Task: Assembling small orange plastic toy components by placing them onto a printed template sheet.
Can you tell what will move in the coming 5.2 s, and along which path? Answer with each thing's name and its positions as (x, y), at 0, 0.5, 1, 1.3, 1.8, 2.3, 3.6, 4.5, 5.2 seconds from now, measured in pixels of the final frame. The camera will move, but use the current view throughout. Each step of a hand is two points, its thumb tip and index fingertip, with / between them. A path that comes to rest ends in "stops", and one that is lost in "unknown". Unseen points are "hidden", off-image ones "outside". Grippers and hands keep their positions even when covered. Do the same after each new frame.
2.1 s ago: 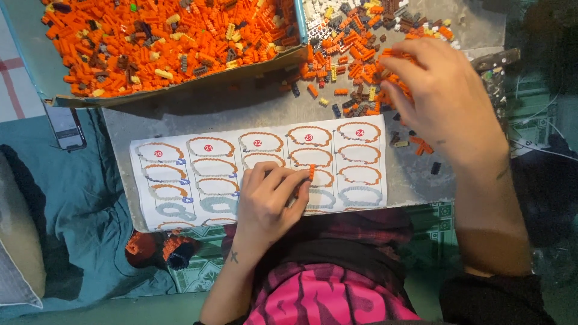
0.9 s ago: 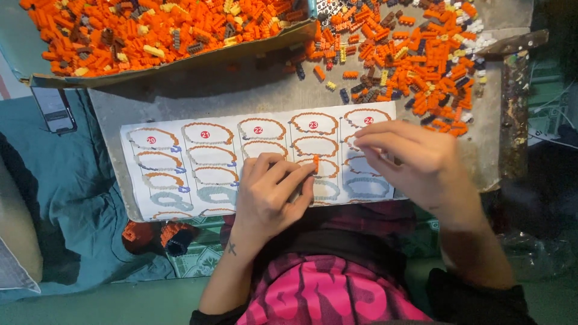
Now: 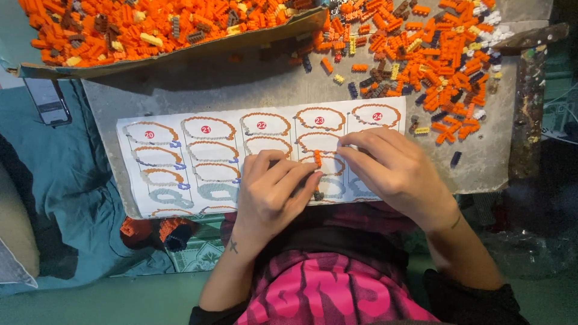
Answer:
right hand: (343, 154)/(342, 148) (344, 146)/(341, 150) (327, 149)/(329, 157) (324, 149)/(324, 157) (320, 151)/(322, 155) (330, 154)/(330, 159) (325, 171)/(318, 162) (375, 68)/(381, 65) (350, 39)/(354, 50)

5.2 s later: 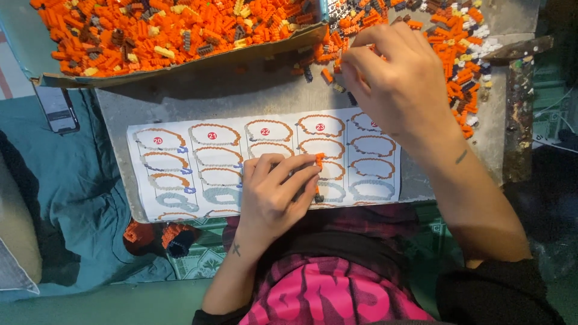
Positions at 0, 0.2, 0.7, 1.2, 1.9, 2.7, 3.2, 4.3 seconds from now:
orange brick strip assembly: (319, 166) (319, 166) (320, 165) (319, 165) (319, 164) (318, 159) (318, 159) (324, 152)
small orange brick: (339, 65) (339, 100) (333, 138) (322, 151) (321, 152) (319, 154) (318, 155) hidden
left hand: (314, 172)/(317, 169) (314, 171)/(317, 169) (315, 170)/(318, 166) (318, 173)/(317, 169) (318, 174)/(316, 170) (316, 174)/(317, 168) (317, 173)/(318, 168) (307, 146)/(322, 125)
right hand: (350, 50)/(354, 60) (343, 100)/(347, 103) (341, 147)/(337, 145) (330, 148)/(327, 152) (327, 150)/(323, 153) (327, 158)/(324, 161) (328, 158)/(324, 160) (325, 169)/(326, 152)

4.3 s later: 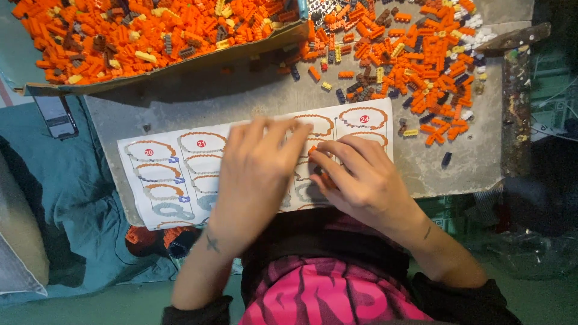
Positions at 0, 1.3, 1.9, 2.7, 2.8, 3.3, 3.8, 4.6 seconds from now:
orange brick strip assembly: (313, 153) (317, 151) (332, 156) (334, 154) (332, 154) (325, 154) (318, 153) (313, 151)
small orange brick: hidden (320, 92) (288, 161) (311, 156) (309, 150) stops
left hand: (295, 147)/(309, 125) (287, 79)/(293, 103) (282, 167)/(279, 165) (305, 165)/(307, 156) (305, 160)/(308, 158) (308, 154)/(307, 149) stops
right hand: (315, 170)/(315, 152) (319, 154)/(320, 155) (320, 157)/(321, 154) (322, 158)/(322, 150) (326, 153)/(317, 153) (323, 154)/(315, 152) stops

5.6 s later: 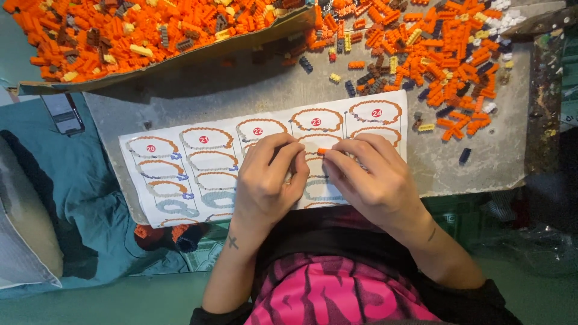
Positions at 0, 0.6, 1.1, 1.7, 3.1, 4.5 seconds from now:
orange brick strip assembly: (327, 153) (331, 152) (331, 152) (331, 156) (325, 154) (314, 151)
left hand: (301, 149)/(302, 149) (313, 74)/(311, 70) (300, 70)/(296, 61) (311, 160)/(309, 152) (308, 153)/(307, 148) (307, 151)/(307, 148)

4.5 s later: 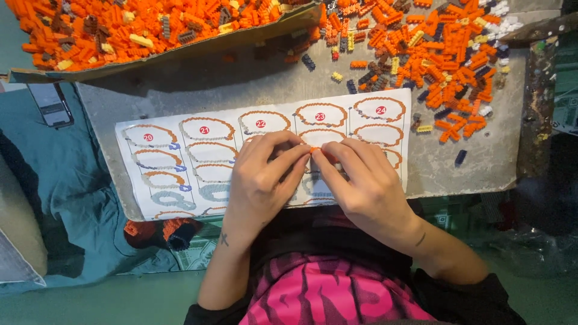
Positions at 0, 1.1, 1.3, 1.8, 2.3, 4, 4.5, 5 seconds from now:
orange brick strip assembly: (316, 151) (323, 150) (330, 152) (338, 156) (334, 161) (332, 163) (332, 164) (327, 162)
small orange brick: (312, 149) (317, 149) (319, 151) (324, 155) (329, 159) (326, 163) (326, 163) (321, 160)
small dark gray brick: hidden hidden hidden hidden hidden hidden (273, 142) (297, 168)
left hand: (308, 151)/(308, 148) (315, 147)/(313, 144) (326, 137)/(325, 127) (334, 125)/(341, 106) outside/(428, 7) unknown
right hand: (327, 157)/(317, 153) (324, 167)/(321, 151) (328, 171)/(324, 156) (335, 174)/(333, 165) (345, 176)/(349, 177) (342, 180)/(335, 170) (338, 178)/(340, 167) (334, 175)/(333, 165)

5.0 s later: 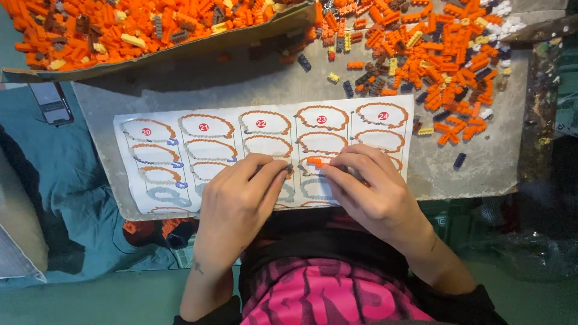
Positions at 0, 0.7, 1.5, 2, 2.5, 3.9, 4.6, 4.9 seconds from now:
orange brick strip assembly: (319, 162) (322, 164) (323, 162) (324, 162) (321, 160) (328, 155) stops
small dark gray brick: (290, 167) (297, 106) (304, 99) (309, 95) stops
small dark gray brick: hidden hidden hidden (281, 115) (285, 156) (288, 168) (292, 180) (305, 187)
left hand: (285, 171)/(284, 165) (293, 113)/(289, 109) (351, 77)/(355, 92) (282, 122)/(279, 109) (280, 166)/(283, 150) (287, 176)/(281, 166) (288, 186)/(289, 178) (303, 193)/(307, 182)
right hand: (326, 175)/(325, 165) (328, 176)/(327, 167) (334, 178)/(325, 168) (328, 177)/(329, 167) (327, 174)/(327, 165) (304, 162)/(297, 149) (324, 185)/(317, 176) (329, 195)/(324, 191)

